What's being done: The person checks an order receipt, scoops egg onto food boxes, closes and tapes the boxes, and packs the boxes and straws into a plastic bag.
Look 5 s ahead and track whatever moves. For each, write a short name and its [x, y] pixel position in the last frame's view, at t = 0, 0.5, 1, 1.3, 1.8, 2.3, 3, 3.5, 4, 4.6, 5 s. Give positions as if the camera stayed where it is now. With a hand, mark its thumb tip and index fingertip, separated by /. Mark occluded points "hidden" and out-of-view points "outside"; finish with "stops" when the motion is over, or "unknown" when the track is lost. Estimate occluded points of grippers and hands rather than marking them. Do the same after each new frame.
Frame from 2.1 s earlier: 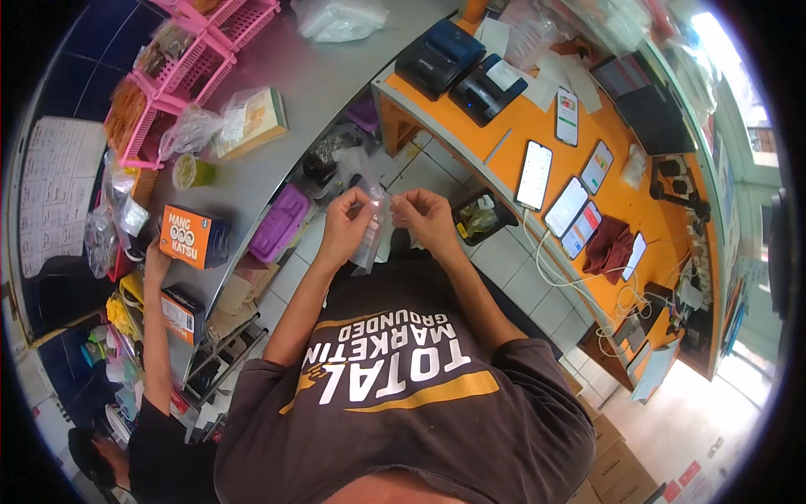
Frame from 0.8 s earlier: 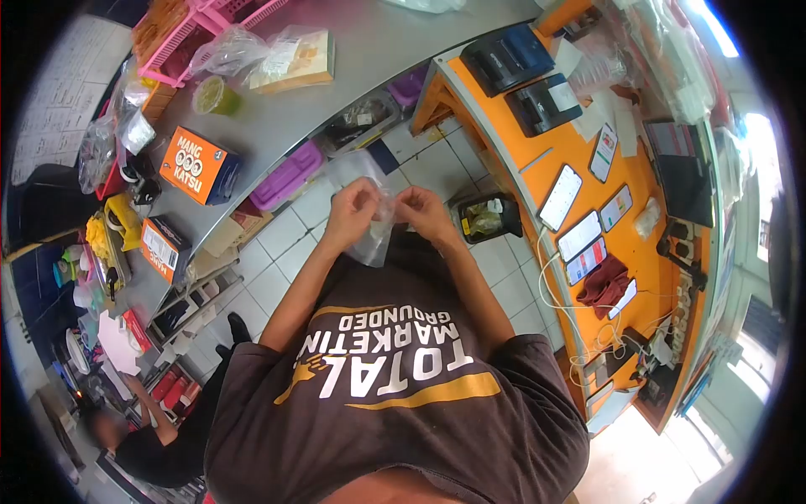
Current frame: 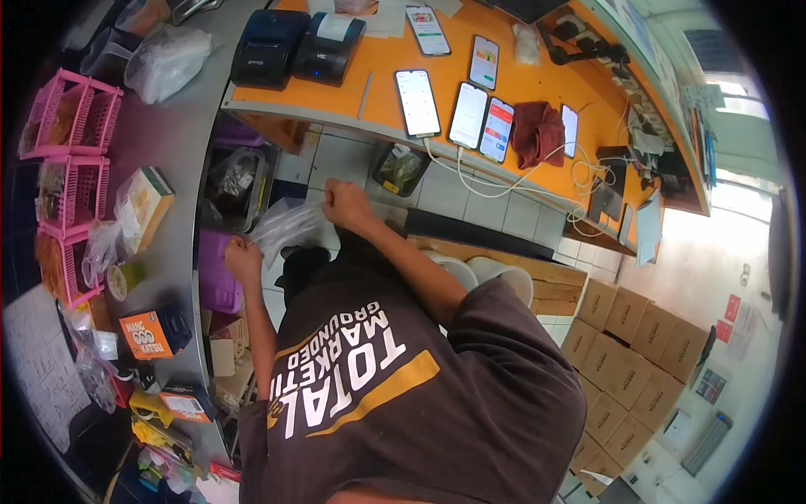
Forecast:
clear plastic carrier bag: [285, 227] [272, 281] [272, 279] [256, 229] [261, 241] [234, 306] [225, 397] [223, 374] [259, 359] [258, 333] [194, 295]
left hand: [244, 240]/[242, 248] [242, 259]/[225, 267] [233, 261]/[220, 267] [202, 268]/[194, 275] [218, 269]/[212, 262] [212, 314]/[199, 312] [212, 388]/[195, 380] [218, 403]/[215, 398] [243, 390]/[241, 385] [155, 350]/[143, 355] [149, 328]/[126, 350]
right hand: [330, 206]/[331, 198] [280, 278]/[265, 275] [293, 262]/[282, 259] [325, 197]/[326, 196] [284, 206]/[282, 186] [222, 264]/[210, 259] [202, 386]/[196, 384] [207, 314]/[199, 313] [247, 309]/[242, 300] [265, 293]/[256, 285] [174, 248]/[177, 239]

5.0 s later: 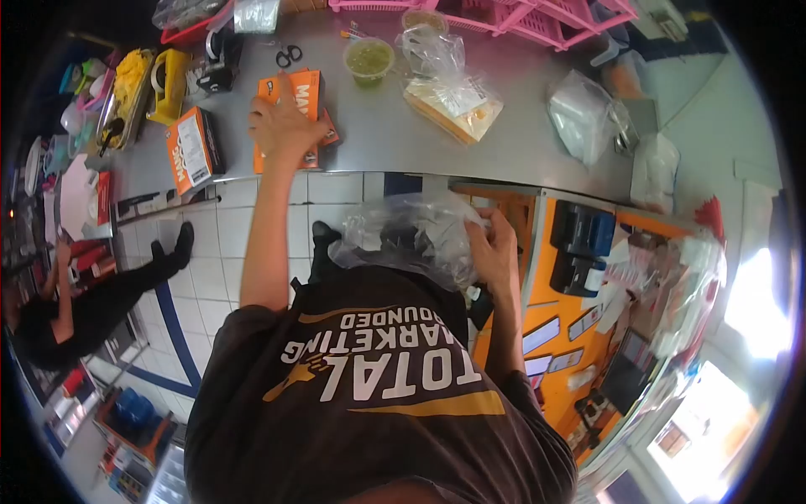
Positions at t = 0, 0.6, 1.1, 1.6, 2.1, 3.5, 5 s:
clear plastic carrier bag: [409, 236] [401, 180] [365, 189] [388, 173] [388, 148] [456, 154] [331, 142]
orange Mang Katsu food box: [288, 120] [385, 179] [372, 135] [376, 167] [358, 142] [423, 127] hidden
orange Mang Katsu food box: [326, 129] [326, 129] [326, 129] [326, 129] [326, 129] [354, 105] hidden
orange food box with taped receipt: [193, 150] [193, 150] [193, 150] [193, 150] [193, 150] [193, 150] [417, 51]
left hand: [319, 122]/[278, 76] [401, 179]/[371, 125] [383, 115]/[324, 116] [413, 164]/[395, 127] [319, 139]/[341, 110] [406, 139]/[428, 59] [417, 118]/[370, 9]
right hand: [471, 224]/[474, 219] [477, 221]/[472, 198] [411, 281]/[401, 273] [440, 109]/[433, 108] [474, 71]/[453, 82] [499, 52]/[472, 53] [490, 57]/[462, 50]

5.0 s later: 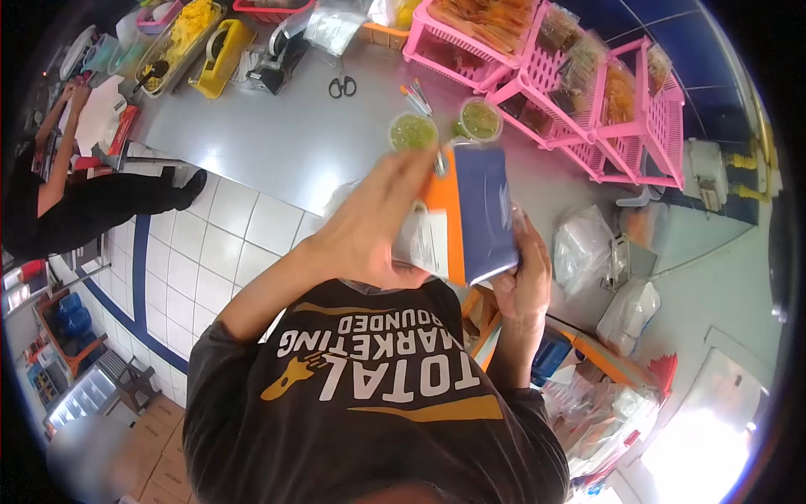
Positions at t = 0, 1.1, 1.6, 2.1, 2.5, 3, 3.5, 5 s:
clear plastic carrier bag: [346, 208] [386, 226] [392, 232] [394, 216] [329, 183] [323, 171] stops
orange food box with taped receipt: [451, 214] [403, 230] [412, 243] [385, 205] [311, 153] [326, 162] stops
left hand: [423, 266]/[431, 147] [397, 266]/[406, 179] [330, 235]/[316, 224] [308, 160]/[296, 173] [205, 117]/[201, 121] [357, 1]/outside outside outside
right hand: [516, 224]/[496, 201] [470, 232]/[475, 240] [497, 228]/[484, 246] [457, 224]/[437, 238] [387, 165]/[400, 174] [380, 3]/[387, 7] outside outside

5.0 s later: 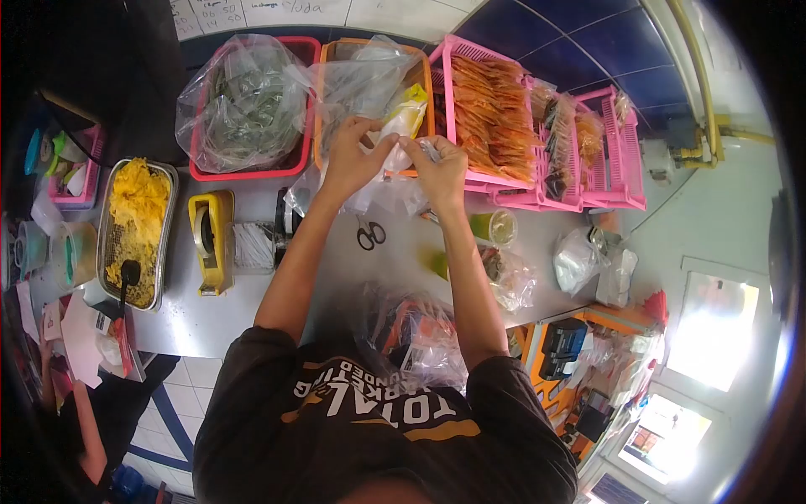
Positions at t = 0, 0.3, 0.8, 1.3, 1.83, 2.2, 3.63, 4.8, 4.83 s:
small translucent white plastic bag: [401, 157] [419, 155] [460, 120] [489, 308] [497, 362] [511, 347] [485, 336] [491, 325] [491, 325]
left hand: [391, 134]/[384, 129] [391, 139]/[380, 132] [379, 134]/[368, 118] [471, 340]/[499, 315] [465, 377]/[482, 365] [497, 350]/[503, 343] [493, 346]/[494, 339] [427, 373]/[429, 357] [419, 376]/[421, 360]
right hand: [405, 142]/[411, 147] [436, 131]/[445, 134] [552, 147]/[546, 142] [526, 294]/[524, 287] [516, 375]/[518, 365] [537, 381]/[544, 370] [350, 383]/[332, 342] [528, 202]/[528, 200] [527, 198]/[527, 196]

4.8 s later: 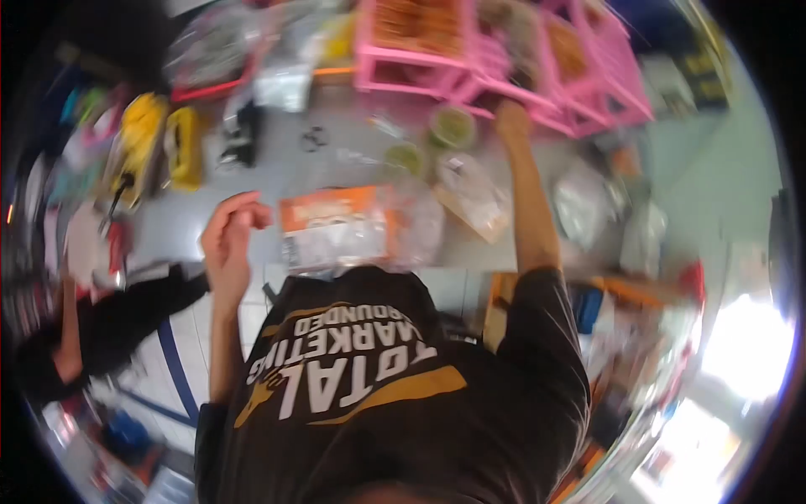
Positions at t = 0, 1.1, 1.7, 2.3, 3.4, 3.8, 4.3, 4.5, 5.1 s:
bunch of wrapped black straws: hidden hidden hidden [302, 31] outside outside outside outside [283, 115]
clear plastic straw packaging bag: [292, 38] [292, 38] [292, 38] outside [252, 11] [284, 27] stops
left hand: [257, 214]/[266, 199] [107, 252]/[106, 243] [137, 119]/[128, 109] outside/[255, 2] outside outside [296, 2]/[304, 3] outside [290, 138]/[309, 147]
right hand: [499, 107]/[502, 108] [193, 193]/[200, 172] [293, 18]/[302, 8] [329, 16]/[332, 16] outside outside outside outside [369, 212]/[399, 198]

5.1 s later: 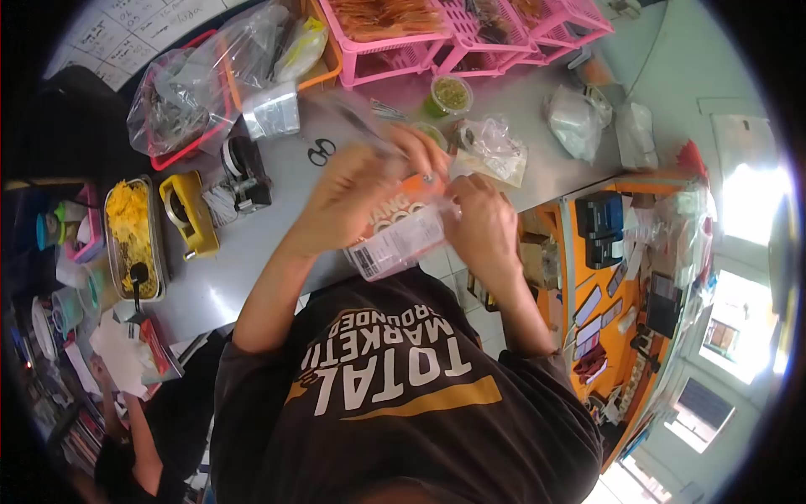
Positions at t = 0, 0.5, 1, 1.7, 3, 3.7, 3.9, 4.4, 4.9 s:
clear plastic carrier bag: [401, 229] [400, 230] [406, 237] [419, 234] [424, 231] [392, 222] [420, 218] [439, 237] [412, 224]
bunch of wrapped black straws: [371, 132] [415, 185] hidden hidden hidden hidden hidden hidden hidden
left hand: [394, 154]/[412, 157] [388, 207]/[398, 186] [434, 277]/[427, 197] [435, 269]/[468, 206] [417, 250]/[448, 206] [360, 205]/[354, 200] [370, 208]/[377, 194] [452, 260]/[457, 221] [479, 271]/[495, 249]
right hand: [438, 200]/[461, 178] [525, 221]/[515, 233] [526, 236]/[520, 234] [537, 254]/[525, 239] [433, 227]/[435, 222] [405, 238]/[401, 227] [388, 229]/[385, 209] [479, 248]/[481, 240] [432, 232]/[450, 212]

